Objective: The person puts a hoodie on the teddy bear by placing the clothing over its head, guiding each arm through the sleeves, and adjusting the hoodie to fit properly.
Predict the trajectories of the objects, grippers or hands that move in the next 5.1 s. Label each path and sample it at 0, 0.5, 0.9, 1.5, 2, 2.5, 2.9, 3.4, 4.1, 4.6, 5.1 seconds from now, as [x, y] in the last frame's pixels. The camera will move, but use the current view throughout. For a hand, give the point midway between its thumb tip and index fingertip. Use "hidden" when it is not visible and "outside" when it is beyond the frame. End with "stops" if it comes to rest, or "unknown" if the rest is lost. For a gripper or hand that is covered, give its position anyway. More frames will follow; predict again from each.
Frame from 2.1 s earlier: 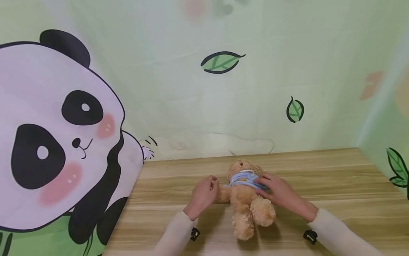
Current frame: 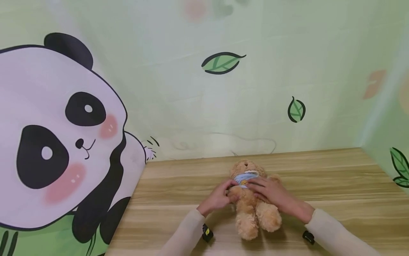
left hand: [235, 186] [232, 187] [234, 184] [233, 182] [235, 183] [235, 180] [234, 180] [232, 182] [234, 183] [220, 180] [224, 183]

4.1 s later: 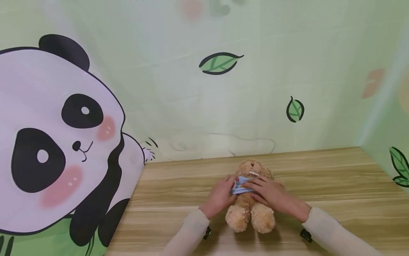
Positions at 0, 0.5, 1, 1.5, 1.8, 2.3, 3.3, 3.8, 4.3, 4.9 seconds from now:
left hand: [233, 184] [219, 180] [223, 184] [224, 183] [226, 183] [228, 184] stops

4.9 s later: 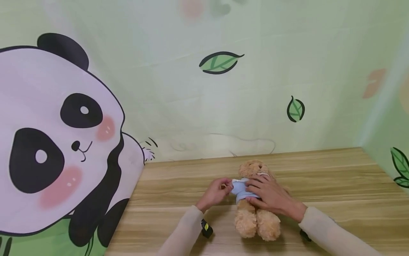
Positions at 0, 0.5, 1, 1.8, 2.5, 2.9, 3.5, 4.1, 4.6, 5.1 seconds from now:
tan teddy bear: [256, 197] [256, 197] [256, 197] [256, 197] [254, 195] [254, 195] [248, 191] [249, 193] [249, 196] [243, 195]
left hand: [229, 181] [228, 182] [229, 182] [229, 176] [226, 178] [226, 180] [216, 181] [230, 189] [231, 194] [237, 180]
right hand: [240, 188] [239, 186] [237, 185] [236, 184] [242, 182] [267, 179] [270, 183] [258, 188] [259, 196] [245, 180]

